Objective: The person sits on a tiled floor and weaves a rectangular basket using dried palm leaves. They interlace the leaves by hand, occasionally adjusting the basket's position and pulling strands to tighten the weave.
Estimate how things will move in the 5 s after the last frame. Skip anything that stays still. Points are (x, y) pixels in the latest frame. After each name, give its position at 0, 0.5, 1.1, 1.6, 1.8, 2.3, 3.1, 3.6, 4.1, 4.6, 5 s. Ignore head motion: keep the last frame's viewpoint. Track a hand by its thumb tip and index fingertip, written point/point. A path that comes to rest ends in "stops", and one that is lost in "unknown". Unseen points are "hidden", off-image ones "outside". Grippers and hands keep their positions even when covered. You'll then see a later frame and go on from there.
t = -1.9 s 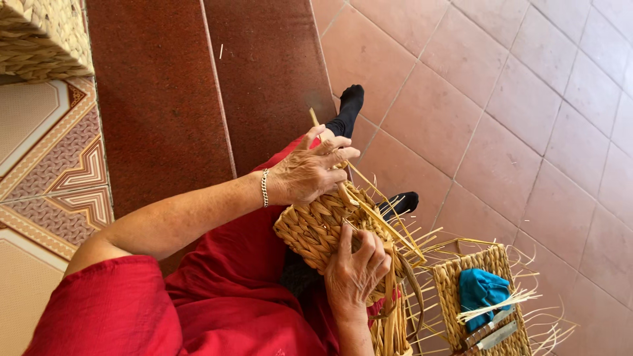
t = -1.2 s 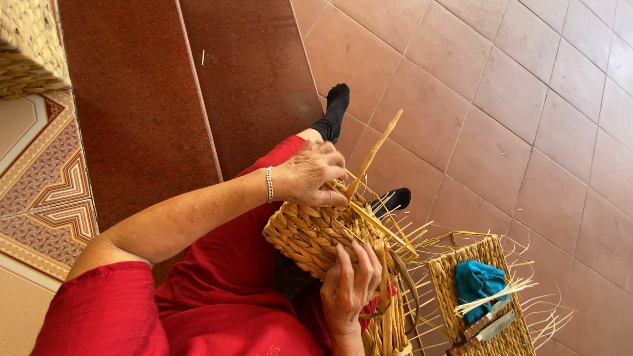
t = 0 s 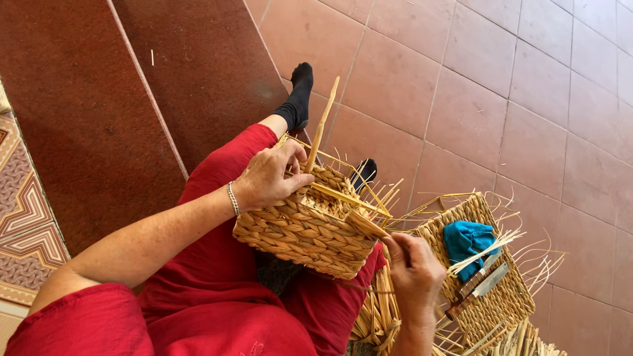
rectangular woven basket in progress: (312, 216) (310, 210) (308, 208) (304, 207) (305, 208) (309, 208) (302, 207) (294, 205) (293, 206) (295, 206) (290, 202)
left hand: (310, 178)/(301, 163) (359, 206)/(363, 203) (369, 226)/(372, 210) (371, 220)/(371, 212) (365, 216)/(362, 209) (367, 215)/(365, 202) (369, 219)/(381, 207) (361, 226)/(370, 213) (368, 242)/(356, 219) (326, 199)/(335, 181) (344, 214)/(346, 198)
right hand: (387, 238)/(395, 235) (411, 240)/(412, 230) (404, 224)/(405, 218) (381, 232)/(390, 233) (378, 243)/(381, 246) (437, 277)/(443, 273) (407, 259)/(411, 251) (372, 231)/(371, 223) (368, 221)/(373, 220) (373, 224)/(384, 219) (375, 219)/(372, 218)

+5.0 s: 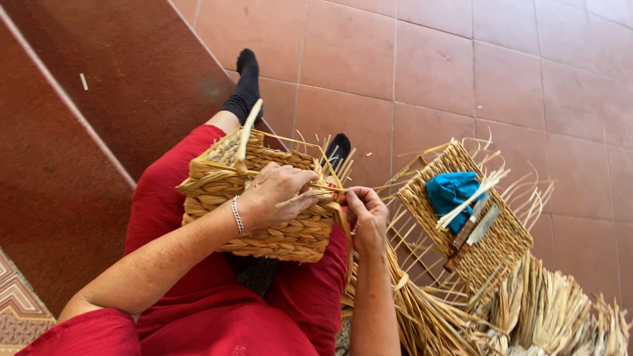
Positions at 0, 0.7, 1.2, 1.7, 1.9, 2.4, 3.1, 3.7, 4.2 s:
rectangular woven basket in progress: (259, 198) (236, 192) (246, 193) (249, 193) (253, 194) stops
dried palm leaf strand: hidden hidden hidden (391, 248) (380, 248) (391, 227) (361, 210) (353, 215) (355, 227)
left hand: (312, 197)/(312, 180) (301, 202)/(290, 196) (306, 205)/(301, 199) (312, 204)/(308, 197) (316, 202)/(316, 196) (321, 199)/(322, 190) (319, 203)/(316, 198) (323, 204)/(324, 187) (330, 206)/(334, 189)
right hand: (351, 194)/(348, 193) (361, 191)/(362, 185) (376, 215)/(375, 214) (383, 217)/(378, 213) (365, 224)/(363, 215) (346, 203)/(348, 195) (350, 204)/(342, 198) (353, 215)/(353, 208) (356, 240)/(360, 231)

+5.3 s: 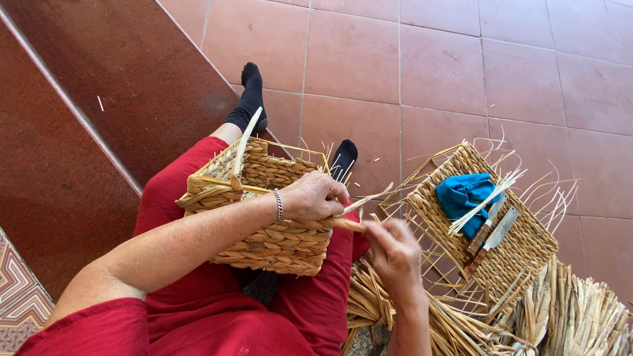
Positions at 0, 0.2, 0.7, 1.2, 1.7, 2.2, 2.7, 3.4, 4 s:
rectangular woven basket in progress: (260, 209) (260, 208) (256, 197) (288, 188) (302, 207) (305, 205) (307, 205) (310, 202) (312, 201)
left hand: (340, 210)/(344, 206) (343, 211)/(344, 203) (315, 175)/(325, 160) (255, 167)/(250, 150) (242, 173)/(244, 161) (252, 166)/(260, 162) (250, 163)/(271, 160) (256, 163)/(276, 157) (266, 165)/(279, 156)
right hand: (365, 232)/(364, 221) (353, 206)/(352, 198) (367, 205)/(360, 207) (369, 176)/(374, 170) (369, 218)/(381, 214) (285, 182)/(283, 163) (285, 171)/(287, 163) (292, 189)/(296, 184) (269, 201)/(278, 186)

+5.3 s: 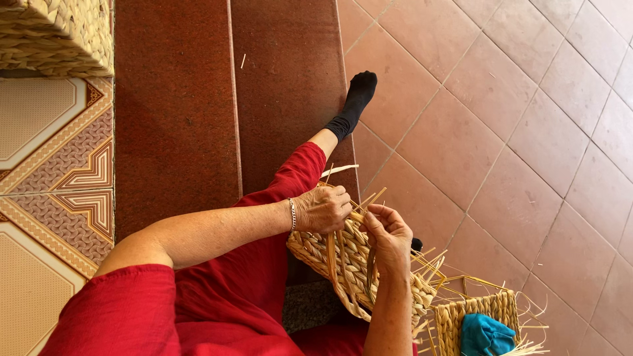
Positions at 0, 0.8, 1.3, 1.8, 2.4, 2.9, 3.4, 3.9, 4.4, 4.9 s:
left hand: (345, 218)/(336, 214) (345, 200)/(351, 182) (344, 202)/(359, 210) (340, 234)/(340, 221) (341, 220)/(342, 214) (351, 201)/(357, 191) (355, 199)/(357, 196) (341, 215)/(362, 216) (359, 223)/(359, 215) (354, 215)/(352, 209)
right hand: (369, 215)/(370, 208) (349, 231)/(355, 237) (351, 249)/(361, 231) (371, 224)/(370, 222) (354, 216)/(364, 217) (353, 228)/(358, 230) (353, 243)/(362, 239) (388, 234)/(391, 229) (383, 232)/(388, 228) (358, 227)/(368, 233)

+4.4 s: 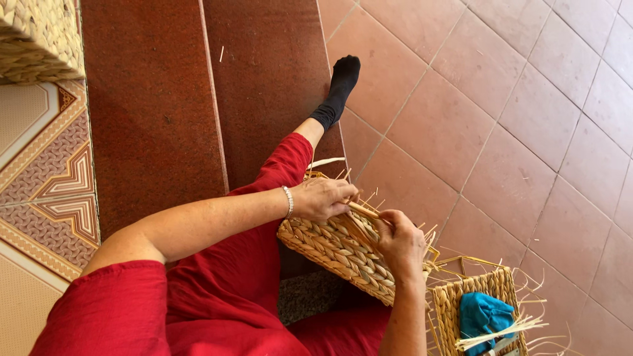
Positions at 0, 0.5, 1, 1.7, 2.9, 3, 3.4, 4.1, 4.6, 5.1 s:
left hand: (350, 211)/(350, 203) (345, 203)/(343, 197) (349, 199)/(355, 193) (353, 230)/(349, 218) (359, 202)/(362, 200) (354, 206)/(354, 206) (361, 213)/(365, 218) (365, 221)/(366, 213) (361, 206)/(359, 208) (308, 177)/(309, 154)
right hand: (375, 218)/(380, 214) (350, 215)/(360, 221) (353, 241)/(364, 236) (379, 214)/(381, 208) (409, 265)/(416, 269) (408, 261)/(417, 261) (363, 243)/(368, 235) (375, 224)/(381, 221) (384, 240)/(388, 240) (412, 279)/(416, 273)

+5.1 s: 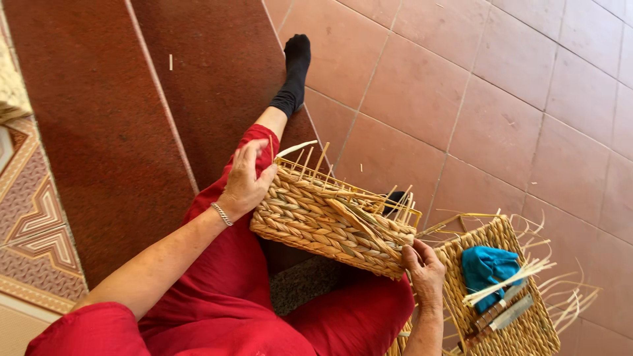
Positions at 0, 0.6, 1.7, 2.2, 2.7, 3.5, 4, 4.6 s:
rectangular woven basket in progress: (334, 218) (324, 213) (317, 207) (304, 198) (296, 196) (307, 206) (321, 206) (322, 209)
dried palm leaf strand: hidden hidden hidden hidden hidden (427, 310) (383, 272) (386, 249)
left hand: (278, 165)/(274, 143) (276, 153)/(279, 139) (320, 189)/(320, 188) (302, 184)/(302, 184) (299, 179)/(298, 174) (307, 186)/(312, 182) (316, 193)/(315, 191) (320, 195)/(320, 194)
right hand: (409, 246)/(413, 239) (397, 259)/(393, 258) (350, 215)/(355, 211) (327, 219)/(335, 223) (412, 275)/(410, 278) (434, 281)/(435, 281) (347, 208)/(352, 212) (326, 195)/(335, 202)

